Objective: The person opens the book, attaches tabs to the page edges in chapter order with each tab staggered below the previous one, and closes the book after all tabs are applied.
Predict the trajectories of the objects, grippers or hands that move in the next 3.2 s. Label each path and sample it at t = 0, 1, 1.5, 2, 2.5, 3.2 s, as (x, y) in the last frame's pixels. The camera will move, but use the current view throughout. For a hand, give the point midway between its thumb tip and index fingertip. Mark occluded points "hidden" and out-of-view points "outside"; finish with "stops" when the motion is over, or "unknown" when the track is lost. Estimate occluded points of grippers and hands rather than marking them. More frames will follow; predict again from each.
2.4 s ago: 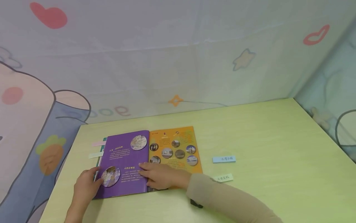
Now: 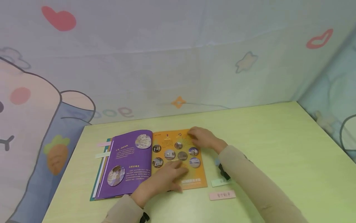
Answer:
left hand: (184, 175) (184, 177) (178, 171) (184, 151) (165, 138) (128, 150)
right hand: (188, 135) (189, 125) (193, 136) (187, 139) (168, 147) (162, 166)

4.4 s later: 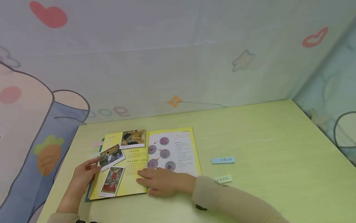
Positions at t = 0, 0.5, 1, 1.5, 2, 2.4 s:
left hand: (104, 160) (104, 157) (134, 145) (150, 152) stops
right hand: (143, 182) (142, 185) (140, 188) (140, 189) (140, 190) (140, 199)

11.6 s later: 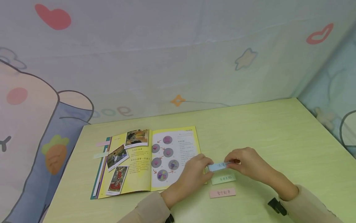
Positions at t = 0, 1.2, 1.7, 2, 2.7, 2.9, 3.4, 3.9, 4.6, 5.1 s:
blue labeled sticky tab: (220, 165) (220, 161) (221, 160) (221, 162) (223, 160) (222, 157) (219, 152) (214, 152) (207, 154) (207, 154)
left hand: (209, 165) (211, 159) (212, 159) (212, 160) (214, 162) (211, 162) (209, 161) (188, 154) (192, 155) (198, 159)
right hand: (222, 163) (223, 159) (225, 159) (225, 159) (228, 155) (227, 153) (224, 148) (216, 147) (209, 148) (208, 149)

